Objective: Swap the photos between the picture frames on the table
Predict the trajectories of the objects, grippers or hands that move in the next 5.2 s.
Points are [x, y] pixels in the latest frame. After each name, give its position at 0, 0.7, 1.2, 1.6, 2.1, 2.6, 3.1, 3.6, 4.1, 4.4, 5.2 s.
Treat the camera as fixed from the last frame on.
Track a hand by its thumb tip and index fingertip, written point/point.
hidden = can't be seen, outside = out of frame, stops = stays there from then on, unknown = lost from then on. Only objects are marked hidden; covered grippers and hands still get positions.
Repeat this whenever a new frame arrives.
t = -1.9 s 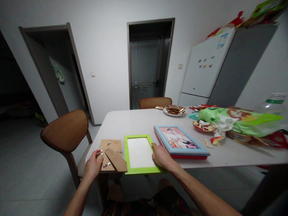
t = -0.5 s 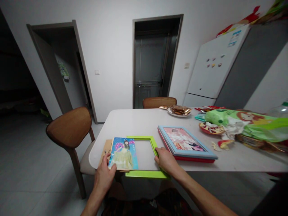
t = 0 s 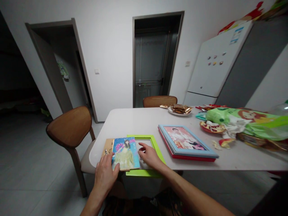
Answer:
brown backing board with stand: [108, 150] [108, 150] [108, 150] [108, 150] [108, 150] [114, 152] [142, 153] [150, 153] [148, 154] [148, 154] [151, 155]
photo of woman in yellow dress with white backing paper: [126, 154] [134, 143] [147, 153] [145, 151] [143, 153] [145, 153] hidden hidden hidden hidden hidden
left hand: [117, 164]/[116, 155] [129, 147]/[130, 142] [136, 163]/[135, 153] [138, 167]/[139, 158] [134, 168]/[135, 156] [106, 168]/[106, 157] [136, 169]/[136, 157] [140, 167]/[141, 163] [142, 178]/[140, 167] [142, 177]/[140, 164] [142, 177]/[140, 161]
right hand: [140, 152]/[138, 144] [142, 145]/[139, 139] [155, 148]/[149, 144] [153, 146]/[148, 142] [152, 147]/[154, 146] [116, 169]/[115, 156] [153, 164]/[146, 155] [156, 167]/[150, 157] [155, 154]/[152, 152] [156, 151]/[154, 155] [149, 173]/[146, 172]

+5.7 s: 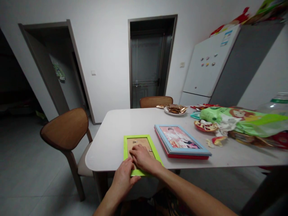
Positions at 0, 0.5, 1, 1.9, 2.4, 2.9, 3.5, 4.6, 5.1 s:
green picture frame: [141, 155] [140, 156] [140, 155] [141, 157] [139, 140] [173, 129] [180, 135] [135, 123] [139, 127]
brown backing board with stand: [141, 153] [139, 153] [141, 154] [141, 156] [138, 138] hidden hidden hidden hidden
photo of woman in yellow dress with white backing paper: hidden hidden hidden hidden hidden [172, 128] [179, 134] [135, 122] [135, 123]
light blue picture frame: [180, 139] [180, 139] [180, 139] [180, 139] [180, 139] [180, 139] [180, 139] [136, 133] [136, 126]
red picture frame: [188, 157] [188, 157] [188, 157] [188, 157] [188, 157] [188, 157] [188, 157] [137, 136] [136, 139]
left hand: [137, 178]/[136, 166] [138, 179]/[137, 167] [137, 178]/[136, 164] [138, 182]/[136, 165] [136, 156]/[135, 152] [158, 135]/[150, 127] [173, 148]/[168, 138] [124, 136]/[121, 128] [142, 115]/[128, 97]
right hand: [132, 155]/[132, 157] [132, 157]/[129, 158] [134, 150]/[130, 150] [135, 137]/[137, 138] [151, 141]/[148, 141] unknown

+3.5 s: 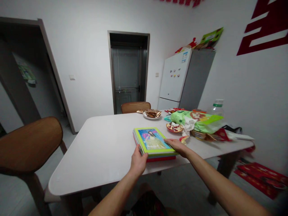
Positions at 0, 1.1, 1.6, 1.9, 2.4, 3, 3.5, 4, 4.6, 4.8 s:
green picture frame: [153, 140] [111, 131] [102, 139] [102, 139] [102, 139] [107, 139] [119, 164] [118, 172] [116, 174] [116, 175]
brown backing board with stand: hidden hidden hidden hidden hidden hidden [122, 163] [119, 170] stops
photo of woman in yellow dress with white backing paper: [152, 139] [112, 131] [108, 132] [104, 134] [104, 134] [109, 139] hidden hidden hidden hidden
light blue picture frame: [154, 154] [112, 142] [110, 135] stops
red picture frame: [160, 158] [113, 146] [97, 154] stops
left hand: [146, 154]/[142, 145] [100, 146]/[98, 139] [107, 126]/[97, 107] [104, 125]/[104, 122] [91, 122]/[102, 135] [108, 145]/[109, 143] [122, 192]/[126, 168] [120, 200]/[127, 183] [112, 208]/[111, 195] [112, 208]/[111, 199]
right hand: [164, 140]/[163, 143] [125, 130]/[128, 127] [109, 129]/[113, 106] [113, 126]/[111, 123] [108, 120]/[109, 134] [112, 153]/[111, 148] [132, 154]/[126, 149] [132, 169]/[128, 159] [119, 170]/[116, 166] [106, 174]/[105, 172]

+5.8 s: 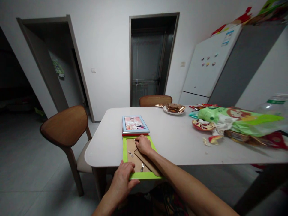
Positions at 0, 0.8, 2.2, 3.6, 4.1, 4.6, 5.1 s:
brown backing board with stand: [140, 156] [140, 152] [123, 152] [105, 155] stops
photo of woman in yellow dress with white backing paper: hidden hidden [144, 150] [141, 149] [127, 140] [125, 156] [129, 157]
left hand: [137, 183]/[136, 172] [135, 176]/[135, 169] [109, 164]/[115, 148] [155, 166]/[159, 152] [117, 149]/[115, 140] [108, 154]/[106, 149] [115, 156]/[113, 150]
right hand: [136, 141]/[135, 141] [140, 162]/[138, 159] [130, 160]/[127, 153] [154, 148]/[153, 135] [154, 147]/[155, 136] [158, 150]/[157, 141] [159, 151]/[156, 145]

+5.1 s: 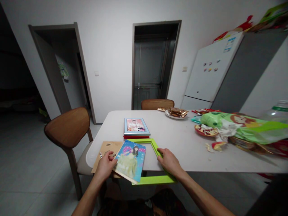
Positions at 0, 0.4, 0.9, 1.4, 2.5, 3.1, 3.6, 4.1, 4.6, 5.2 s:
brown backing board with stand: [108, 155] [108, 155] [108, 155] [108, 155] [108, 155] [108, 155] [108, 155] [108, 155] [108, 157] [136, 157]
photo of woman in yellow dress with white backing paper: [130, 160] [131, 161] [130, 158] [155, 159] [147, 157] [148, 155] [146, 155] stops
left hand: [117, 159]/[115, 153] [119, 160]/[118, 155] [120, 157]/[120, 155] [140, 164]/[139, 157] [140, 183]/[139, 166] [139, 184]/[141, 167] [140, 183]/[143, 170] [142, 183]/[147, 170] [105, 173]/[105, 161] [134, 173]/[135, 160]
right hand: [160, 156]/[157, 148] [159, 156]/[157, 149] [153, 154]/[148, 150] [148, 148]/[140, 149] [153, 148]/[149, 142] [153, 147]/[150, 144] [151, 147]/[150, 145] [148, 149]/[150, 145] [112, 172]/[115, 161] [148, 169]/[141, 160]

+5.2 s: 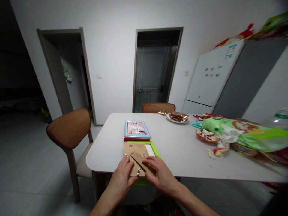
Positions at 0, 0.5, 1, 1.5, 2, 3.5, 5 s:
brown backing board with stand: [136, 158] [144, 160] [145, 161] [145, 161] [145, 160] [144, 160] [145, 163]
left hand: [133, 176]/[135, 163] [142, 177]/[142, 170] [144, 189]/[142, 176] [144, 189]/[142, 170] [144, 187]/[143, 171] [143, 187]/[142, 175] [148, 192]/[147, 175]
right hand: [147, 172]/[141, 163] [156, 173]/[149, 164] [152, 163]/[148, 158] [155, 156]/[153, 158] [157, 157]/[154, 159] [136, 164]/[135, 163] [144, 141]/[144, 143]

